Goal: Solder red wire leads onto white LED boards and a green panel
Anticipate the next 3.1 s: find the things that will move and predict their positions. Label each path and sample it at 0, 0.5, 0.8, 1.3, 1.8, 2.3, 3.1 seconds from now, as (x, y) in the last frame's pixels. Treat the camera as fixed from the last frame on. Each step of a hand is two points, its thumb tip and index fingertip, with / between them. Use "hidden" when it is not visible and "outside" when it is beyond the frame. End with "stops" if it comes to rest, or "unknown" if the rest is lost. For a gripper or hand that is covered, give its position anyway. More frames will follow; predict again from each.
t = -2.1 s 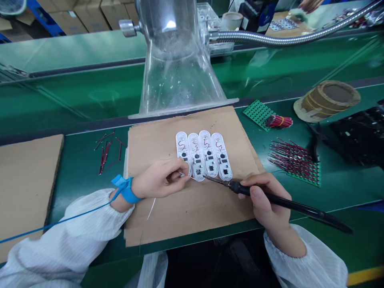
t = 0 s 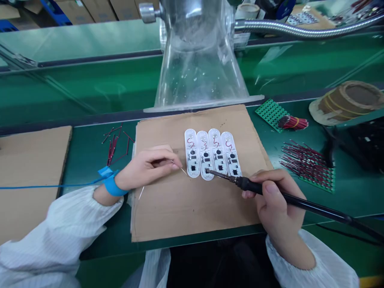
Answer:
black soldering iron: (276, 194) (263, 193) (262, 193) (261, 192) (258, 196) (256, 196) (265, 193)
left hand: (177, 165)/(178, 169) (182, 172)/(177, 174) (182, 172)/(178, 174) (181, 171)/(177, 173) (180, 171)/(176, 173) (178, 170)/(176, 172) (172, 165)/(171, 167)
right hand: (261, 181)/(252, 183) (247, 180)/(240, 182) (244, 180)/(237, 182) (244, 181)/(236, 182) (239, 185)/(233, 183) (237, 187)/(232, 183) (254, 185)/(246, 177)

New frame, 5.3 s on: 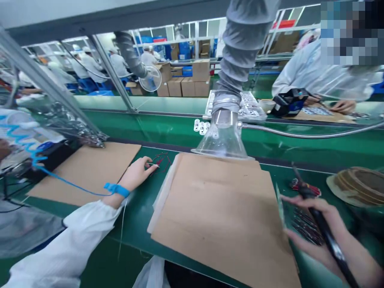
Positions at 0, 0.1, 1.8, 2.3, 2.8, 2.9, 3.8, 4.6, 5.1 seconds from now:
black soldering iron: hidden (289, 224) hidden hidden hidden (239, 207) (228, 211) (244, 206) (252, 212)
thin silver solder wire: (124, 210) (128, 212) hidden hidden hidden hidden hidden (186, 182) (193, 189)
green circuit panel: hidden (265, 223) hidden hidden hidden (229, 207) (216, 204) stops
plain brown cardboard sheet: (219, 212) (219, 212) (17, 183) outside outside outside hidden hidden hidden
pair of red wire leads: hidden hidden hidden hidden hidden hidden hidden (196, 183) (201, 191)
left hand: (158, 164)/(153, 163) (166, 165)/(161, 165) outside outside unknown

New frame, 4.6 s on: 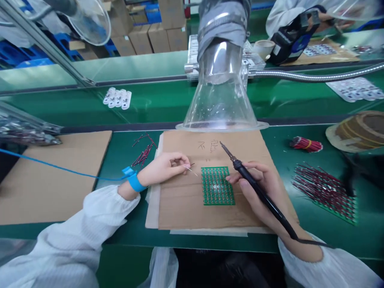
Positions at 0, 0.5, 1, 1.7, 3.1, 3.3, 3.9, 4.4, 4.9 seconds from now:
black soldering iron: (252, 182) (260, 185) (250, 188) (251, 186) (252, 187) (254, 188) (252, 192) (249, 191) (249, 190)
thin silver solder wire: (180, 165) (190, 171) (191, 171) (192, 171) (190, 170) (191, 171) stops
pair of red wire leads: (192, 164) (199, 170) stops
left hand: (190, 167)/(189, 168) (197, 172)/(195, 175) (197, 172)/(195, 175) (197, 172)/(194, 175) (194, 170)/(198, 170) (196, 172)/(195, 175) (196, 173)/(192, 177) stops
right hand: (241, 178)/(241, 168) (240, 179)/(243, 179) (233, 183)/(236, 182) (234, 180)/(237, 181) (235, 178)/(236, 168) (237, 182)/(242, 174) (234, 186)/(234, 184) stops

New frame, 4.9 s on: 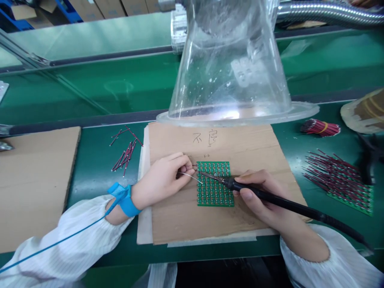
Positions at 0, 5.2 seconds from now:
black soldering iron: (260, 194) (273, 157)
pair of red wire leads: (194, 167) (219, 181)
left hand: (190, 171)/(187, 175) (161, 87)/(155, 84)
right hand: (238, 190)/(238, 184) (257, 150)/(254, 146)

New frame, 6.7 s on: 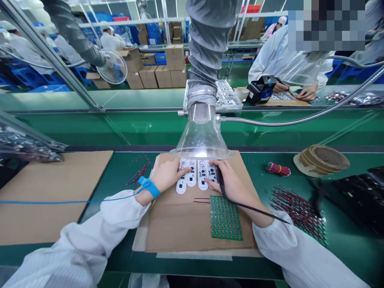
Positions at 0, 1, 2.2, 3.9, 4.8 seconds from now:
black soldering iron: (221, 181) (237, 185) (271, 179) (263, 184) (258, 188)
pair of white LED boards: (207, 174) (213, 177) stops
pair of white LED boards: (186, 174) (194, 175) stops
left hand: (191, 168)/(181, 170) (196, 173)/(190, 177) (189, 165)/(184, 168) (189, 163)/(183, 167) unknown
right hand: (207, 178)/(209, 164) (222, 178)/(222, 171) (256, 171)/(255, 174) (246, 176)/(246, 178) (242, 181)/(243, 181)

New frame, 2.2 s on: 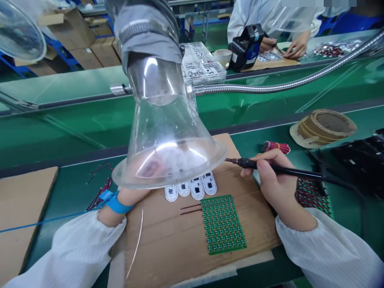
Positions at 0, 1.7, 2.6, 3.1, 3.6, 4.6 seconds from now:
black soldering iron: (276, 169) (265, 176) (259, 183) (251, 183) (248, 183) (244, 184)
right hand: (255, 160)/(253, 163) (242, 169)/(242, 169) (238, 175)/(239, 174) (230, 177)/(230, 176) (227, 177)/(228, 176) (222, 179)/(224, 177)

